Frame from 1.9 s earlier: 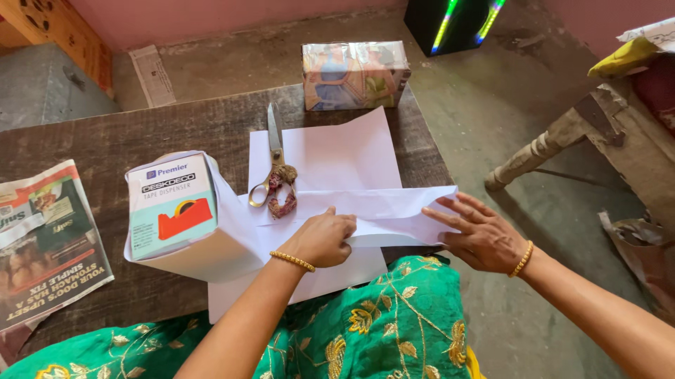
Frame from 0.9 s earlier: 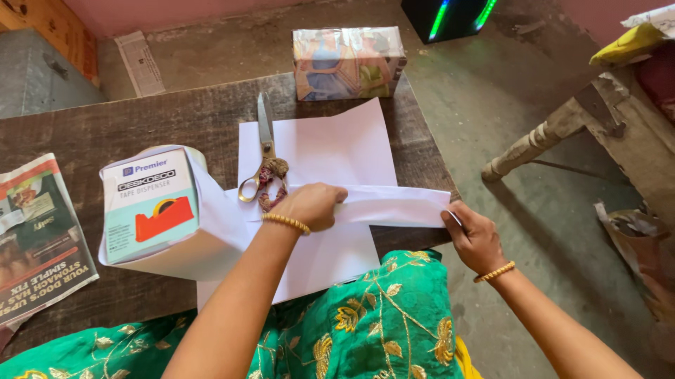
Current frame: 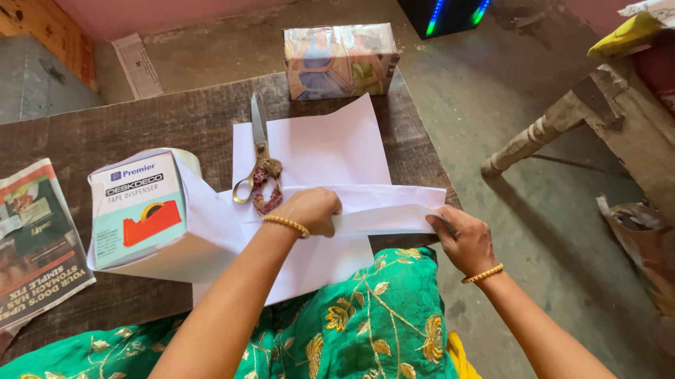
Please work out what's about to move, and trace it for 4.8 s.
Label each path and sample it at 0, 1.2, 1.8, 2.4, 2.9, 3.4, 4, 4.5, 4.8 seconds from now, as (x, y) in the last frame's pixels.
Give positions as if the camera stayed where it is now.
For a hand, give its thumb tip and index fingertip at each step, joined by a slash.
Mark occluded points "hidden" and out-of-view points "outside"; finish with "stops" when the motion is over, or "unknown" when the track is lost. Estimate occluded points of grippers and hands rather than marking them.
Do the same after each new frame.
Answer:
folded white paper strip: (365, 210) (365, 207) (368, 209) (362, 205) (269, 88) outside (141, 33) (153, 20) (143, 29)
left hand: (321, 226)/(330, 218) (367, 229)/(372, 221) (360, 229)/(363, 200) (372, 215)/(373, 191) (196, 216)/(233, 203) (72, 260)/(73, 234) (140, 277)/(126, 252) (144, 262)/(136, 249) (138, 260)/(135, 251)
right hand: (430, 216)/(434, 212) (415, 226)/(410, 203) (413, 253)/(412, 209) (437, 212)/(429, 196) (283, 141)/(281, 131) (54, 87)/(83, 63) (137, 142)/(137, 118) (161, 189)/(161, 161) (173, 207)/(173, 185)

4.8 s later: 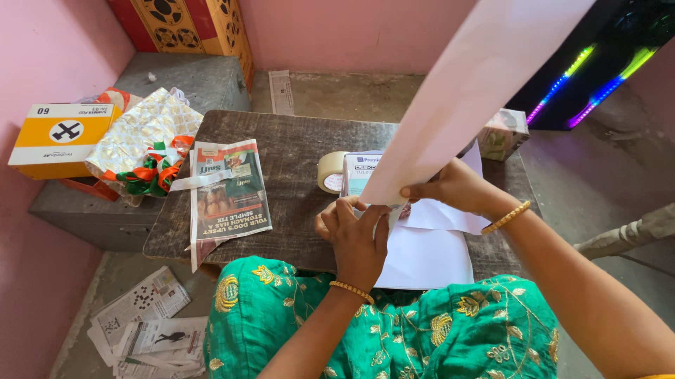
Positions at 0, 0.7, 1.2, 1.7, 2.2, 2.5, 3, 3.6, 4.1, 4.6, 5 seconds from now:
folded white paper strip: (454, 95) (433, 101) (409, 110) (413, 109) (401, 111) (406, 109) (411, 110) (419, 124) (382, 107) (390, 108) (369, 112)
left hand: (386, 215)/(386, 210) (359, 218)/(352, 206) (362, 219)/(351, 199) (361, 206)/(354, 205) (351, 213)/(346, 204) (350, 215)/(344, 206) (362, 215)/(353, 205) (357, 205)/(348, 202) (365, 199)/(362, 190) (364, 211)/(355, 196) (353, 216)/(351, 206)
right hand: (405, 191)/(401, 179) (403, 205)/(396, 186) (403, 207)/(390, 191) (402, 209)/(390, 189) (388, 202)/(382, 184) (387, 202)/(382, 185) (392, 203)/(389, 185) (391, 204)/(386, 182) (392, 206)/(384, 189) (392, 195)/(392, 179) (388, 200)/(387, 184)

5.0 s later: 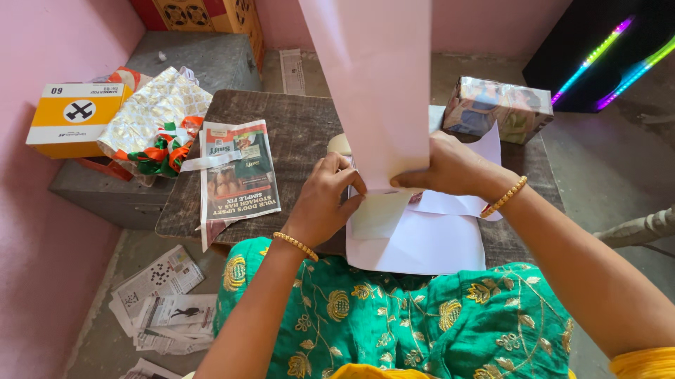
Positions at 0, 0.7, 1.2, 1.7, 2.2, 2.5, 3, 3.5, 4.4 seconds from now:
folded white paper strip: (380, 89) (360, 85) (360, 84) (349, 86) (356, 86) (345, 87) (357, 94) (359, 126) (465, 178)
left hand: (360, 200)/(359, 189) (372, 189)/(371, 179) (367, 190)/(366, 175) (361, 197)/(363, 170) (360, 195)/(361, 171) (360, 195)/(361, 171) (374, 189)/(372, 173) (376, 190)/(376, 174) (390, 192)/(390, 186)
right hand: (398, 184)/(398, 167) (414, 185)/(407, 175) (413, 192)/(407, 185) (411, 188)/(412, 182) (413, 198)/(413, 191) (411, 189)/(411, 181) (421, 195)/(416, 187) (420, 196)/(418, 188) (417, 188)/(414, 175)

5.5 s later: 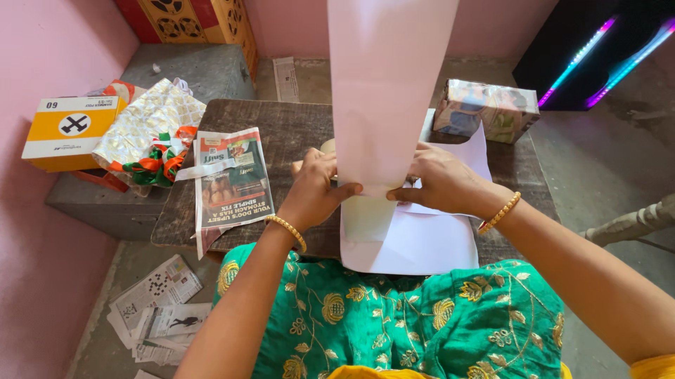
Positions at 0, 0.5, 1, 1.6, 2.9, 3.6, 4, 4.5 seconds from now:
folded white paper strip: (382, 93) (391, 113) (368, 104) (370, 98) (371, 155) (360, 102) (373, 114) (373, 125)
left hand: (363, 190)/(360, 175) (364, 197)/(363, 183) (365, 190)/(361, 175) (366, 193)/(364, 180) (360, 191)/(353, 179) (363, 184)/(359, 161) (362, 177)/(341, 159) (355, 165)/(357, 158)
right hand: (393, 197)/(390, 184) (399, 195)/(394, 182) (395, 195)/(393, 181) (398, 195)/(393, 184) (399, 193)/(394, 171) (385, 168)/(386, 156) (386, 165)/(401, 166) (401, 156)/(408, 163)

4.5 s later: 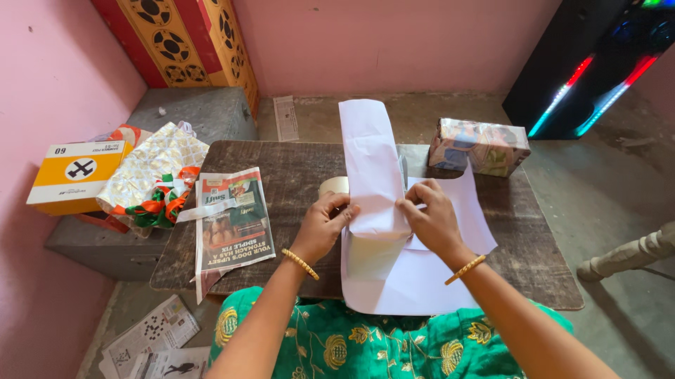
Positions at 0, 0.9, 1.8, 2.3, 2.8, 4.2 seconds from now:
left hand: (355, 209)/(358, 202) (358, 193)/(344, 199) (365, 190)/(350, 191) (368, 183)/(349, 172) (396, 220)/(396, 196) (350, 190)/(347, 180)
right hand: (400, 200)/(408, 206) (393, 224)/(401, 225) (395, 231)/(403, 223) (398, 231)/(397, 221) (403, 218)/(411, 209) (392, 192)/(389, 182)

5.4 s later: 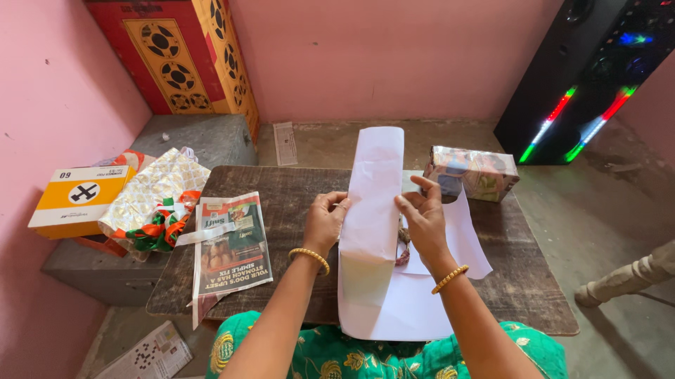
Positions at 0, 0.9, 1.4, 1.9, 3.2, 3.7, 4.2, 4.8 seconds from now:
folded white paper strip: (374, 192) (371, 201) (362, 214) (376, 207) stops
left hand: (351, 201)/(351, 198) (340, 213)/(340, 196) (353, 210)/(348, 190) (349, 210)/(348, 211) (391, 245)/(382, 213) (397, 252)/(392, 215) (379, 242)/(376, 208) (349, 214)/(347, 214)
right hand: (398, 199)/(409, 178) (395, 185)/(393, 172) (391, 203)/(381, 195) (415, 195)/(415, 175) (404, 241)/(403, 226) (403, 237)/(398, 219) (391, 231)/(395, 210) (396, 213)/(392, 211)

